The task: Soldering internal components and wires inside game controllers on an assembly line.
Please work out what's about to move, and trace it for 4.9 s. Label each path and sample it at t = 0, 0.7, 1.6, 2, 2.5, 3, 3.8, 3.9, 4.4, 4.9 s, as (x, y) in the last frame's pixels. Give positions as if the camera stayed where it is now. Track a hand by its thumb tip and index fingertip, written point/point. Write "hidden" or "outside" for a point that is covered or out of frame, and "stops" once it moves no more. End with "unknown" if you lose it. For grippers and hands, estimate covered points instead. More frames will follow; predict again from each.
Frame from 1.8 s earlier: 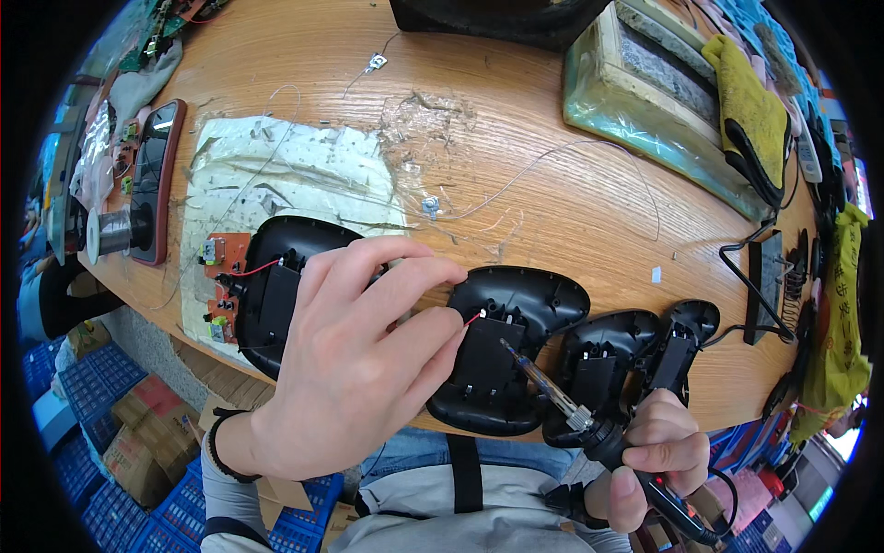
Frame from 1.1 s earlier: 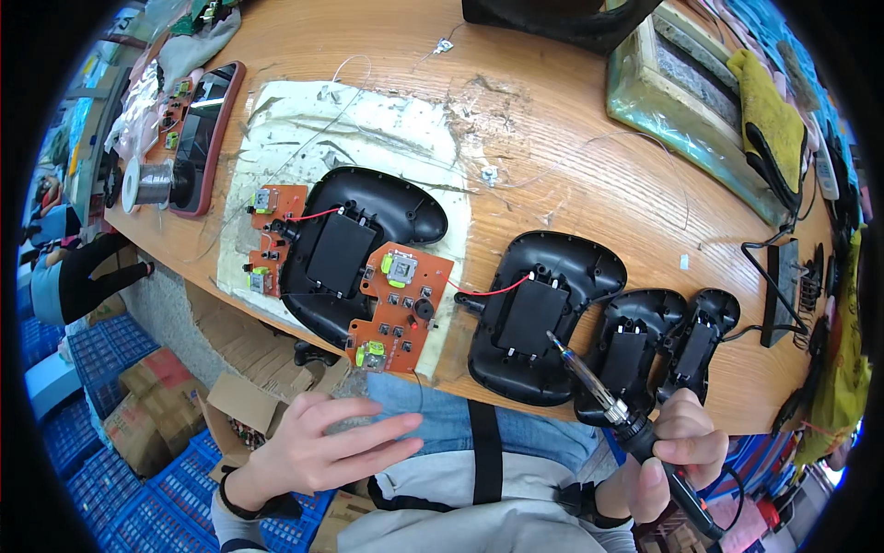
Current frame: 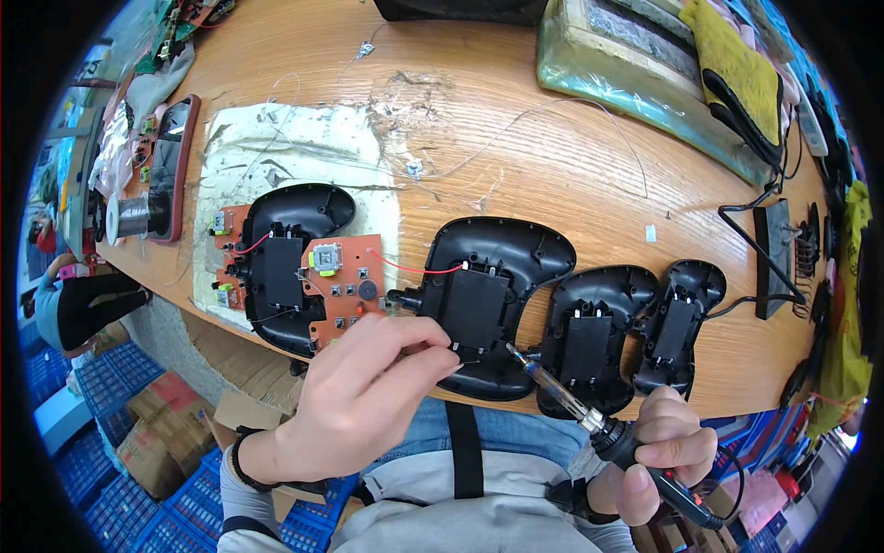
soldering iron: (612, 438) (574, 441) (556, 449) (548, 451) (562, 457) (577, 462) (706, 423) (709, 413) (704, 406) (716, 408)
left hand: (423, 375)/(438, 364) (437, 370)/(449, 352) (444, 372)/(451, 352) (442, 371)/(448, 352) (439, 370)/(447, 353) (439, 369)/(448, 352) (439, 371)/(450, 352) (437, 374)/(448, 354) (245, 58)/outside (211, 25)/outside
right hand: (622, 478)/(652, 451) (581, 477)/(610, 456) (559, 477)/(573, 474) (552, 477)/(562, 479) unknown

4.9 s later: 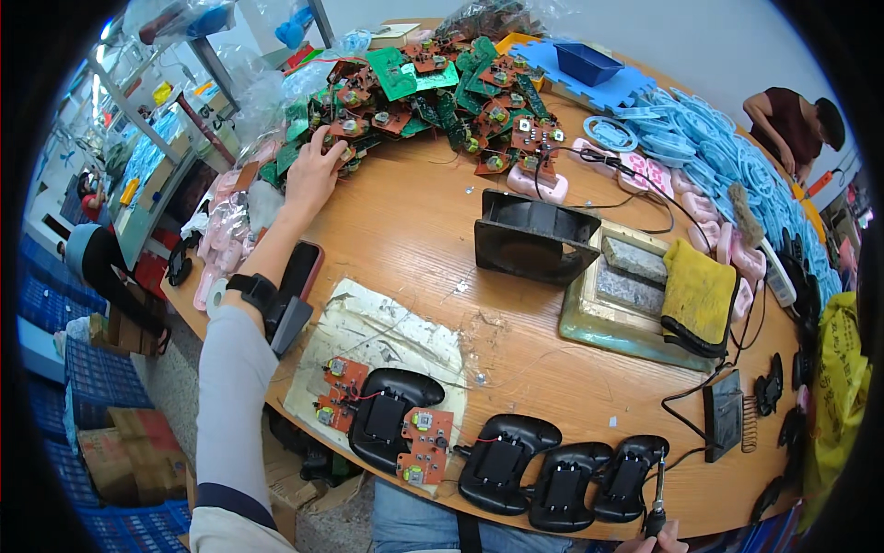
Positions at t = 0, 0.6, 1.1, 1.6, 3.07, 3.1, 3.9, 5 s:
soldering iron: (656, 520) (644, 523) (644, 529) (647, 531) (626, 521) (626, 520) (605, 519) (608, 513)
orange circuit board with joysticks: (341, 149) (358, 280) (360, 282) (344, 230) (516, 503) (516, 504) hidden (494, 463)
green-backed circuit board: hidden (325, 287) (323, 294) (345, 289) stops
left hand: (331, 170)/(344, 143) (330, 306)/(338, 233) (344, 311)/(346, 282) (314, 238)/(304, 221) (531, 478)/(542, 467) (531, 478)/(542, 468) (530, 484)/(534, 480) (532, 482)/(535, 479)
right hand: (656, 530)/(658, 539) (645, 539)/(649, 540) (648, 542)/(650, 545) (644, 550)/(654, 546) (619, 543)/(643, 530) (621, 543)/(643, 530) (606, 540)/(629, 526) (612, 533)/(628, 520)

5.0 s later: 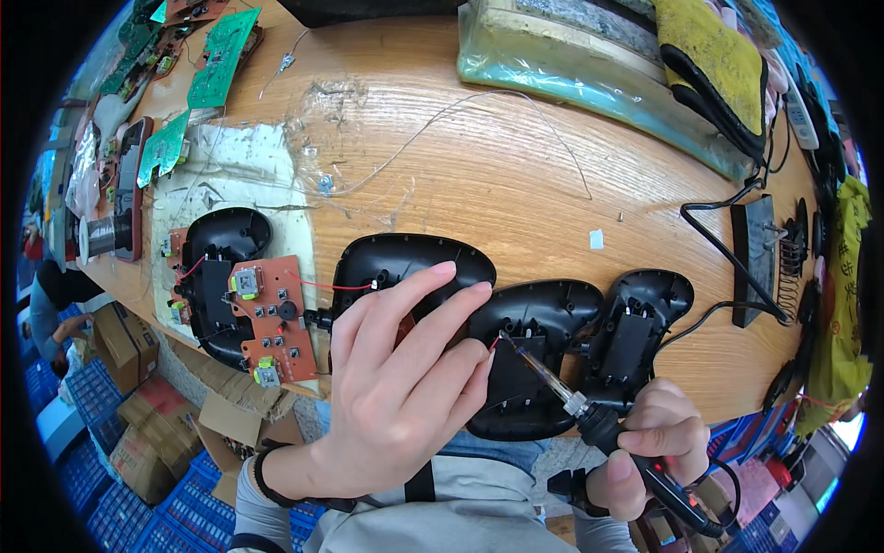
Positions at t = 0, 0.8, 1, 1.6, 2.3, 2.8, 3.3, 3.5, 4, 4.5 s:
soldering iron: (598, 424) (618, 437) (621, 438) (628, 443) (635, 456) (604, 469) (600, 469) (599, 471) (590, 477) (588, 483)
left hand: (463, 362)/(463, 360) (460, 358)/(461, 358) (461, 357)/(462, 357) (462, 366)/(466, 359) (471, 409)/(492, 397) (473, 414)/(492, 405) (470, 412)/(489, 403) (473, 415)/(492, 404) (479, 414)/(491, 402) (479, 417)/(491, 405)
right hand: (605, 467)/(633, 441) (627, 477)/(654, 452) (633, 474)/(658, 451) (640, 481)/(666, 456) (648, 489)/(670, 466) (610, 497)/(632, 481) (605, 492)/(625, 479) (603, 498)/(623, 485) (589, 503)/(613, 494) (587, 506)/(610, 502)

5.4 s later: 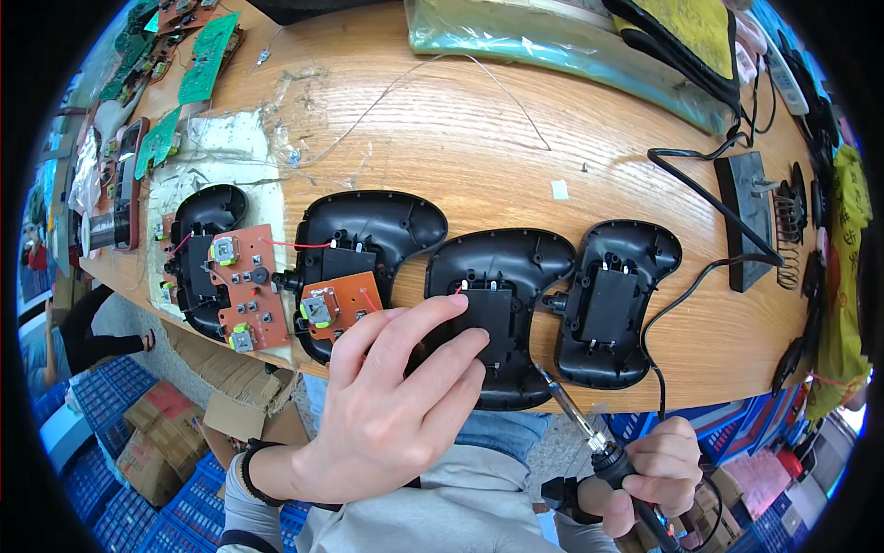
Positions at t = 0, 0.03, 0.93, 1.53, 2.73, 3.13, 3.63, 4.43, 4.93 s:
soldering iron: (612, 463) (613, 462) (662, 441) (668, 439) (682, 423) (690, 399) (678, 388) (682, 394) (685, 378)
orange circuit board with green back: (207, 59) (207, 59) (217, 45) (191, 258) (509, 327) (548, 372) stops
left hand: (452, 386)/(462, 371) (452, 385)/(462, 371) (227, 54)/(209, 22) (192, 268)/(180, 162) (455, 347)/(504, 340) (562, 288)/(574, 272) (559, 298)/(573, 289) (572, 308)/(584, 297) (572, 310)/(581, 296)
right hand: (604, 495)/(632, 480) (605, 495)/(633, 480) (678, 467)/(683, 459) (675, 469)/(689, 457) (691, 450)/(698, 437) (694, 429)/(709, 416) (684, 419)/(704, 402) (689, 429)/(711, 408) (695, 412)/(715, 392)

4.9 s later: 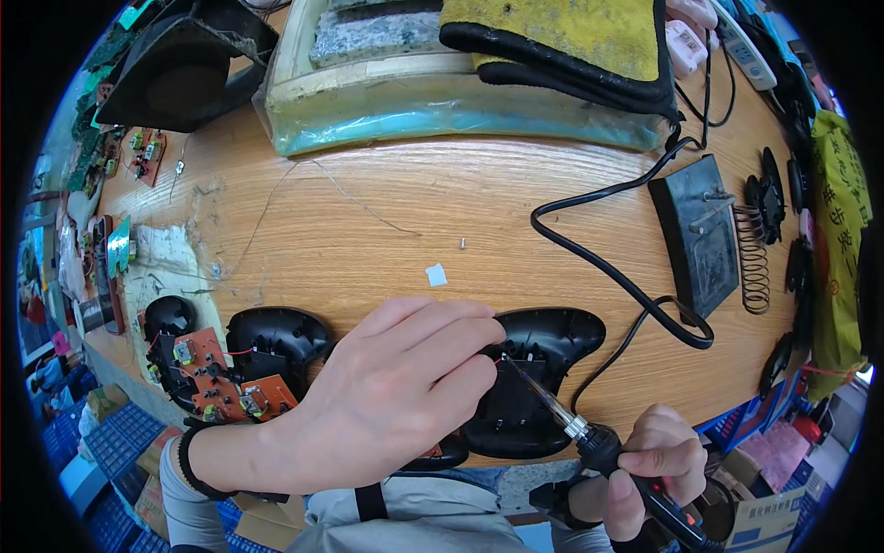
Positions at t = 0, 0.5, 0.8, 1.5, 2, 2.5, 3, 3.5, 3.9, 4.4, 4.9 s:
soldering iron: (598, 447) (599, 446) (597, 444) (616, 468) (630, 472) (633, 484) (623, 494) (614, 491) (601, 490) (592, 488) (587, 492)
left hand: (469, 385)/(469, 377) (468, 387)/(475, 375) (468, 388)/(475, 375) (466, 390)/(476, 373) (466, 384)/(474, 373) (380, 472)/(413, 467) (394, 502)/(420, 489) (475, 451)/(496, 437) (474, 430)/(492, 420) unknown
right hand: (607, 482)/(635, 460) (609, 478)/(637, 454) (610, 476)/(639, 454) (633, 496)/(654, 480) (643, 503)/(664, 481) (645, 517)/(664, 496) (632, 524)/(652, 503) (624, 521)/(643, 500) (607, 520)/(627, 499) (599, 515)/(618, 497) (589, 516)/(612, 506)

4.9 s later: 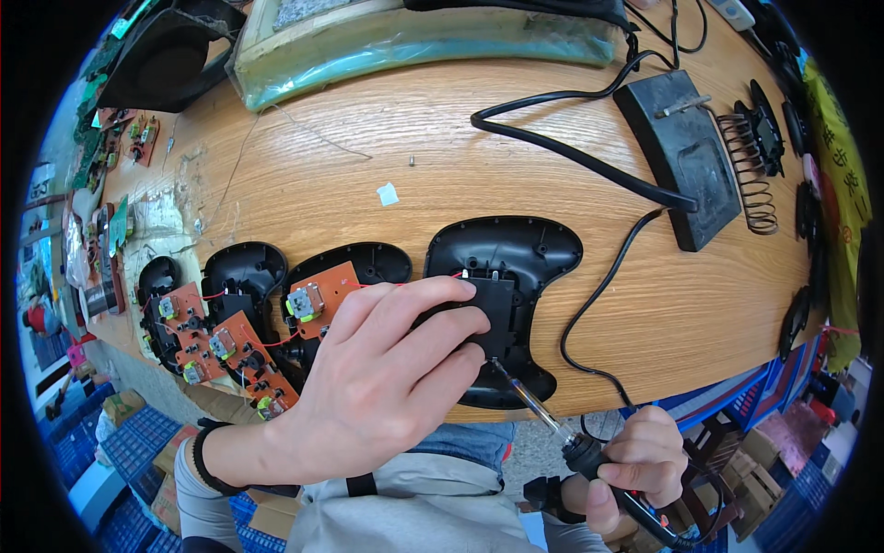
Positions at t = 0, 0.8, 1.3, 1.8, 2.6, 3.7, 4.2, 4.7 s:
soldering iron: (584, 455) (571, 465) (584, 469) (609, 457) (578, 424) (592, 346) (551, 346) (528, 330)
black controller shell: (156, 308) (156, 308) (156, 308) (156, 308) (156, 308) (115, 375) hidden hidden
black controller shell: (238, 301) (238, 301) (238, 301) (238, 301) (238, 301) (134, 365) hidden hidden
black controller shell: (347, 289) (347, 289) (347, 289) (347, 289) (347, 289) (184, 381) hidden hidden
black controller shell: (490, 312) (490, 312) (490, 312) (490, 312) (490, 312) (229, 354) hidden hidden
orange circuit board with joysticks: (189, 332) (189, 332) (189, 332) (189, 332) (189, 332) (115, 338) hidden hidden
orange circuit board with joysticks: (249, 361) (249, 361) (249, 361) (249, 361) (249, 361) (147, 385) hidden hidden
right hand: (588, 485)/(616, 472) (563, 489)/(581, 488) (578, 497)/(602, 491) (589, 493)/(626, 480) (554, 466)/(596, 446) (582, 380)/(603, 381) (535, 380)/(560, 383) (500, 344)/(517, 369)

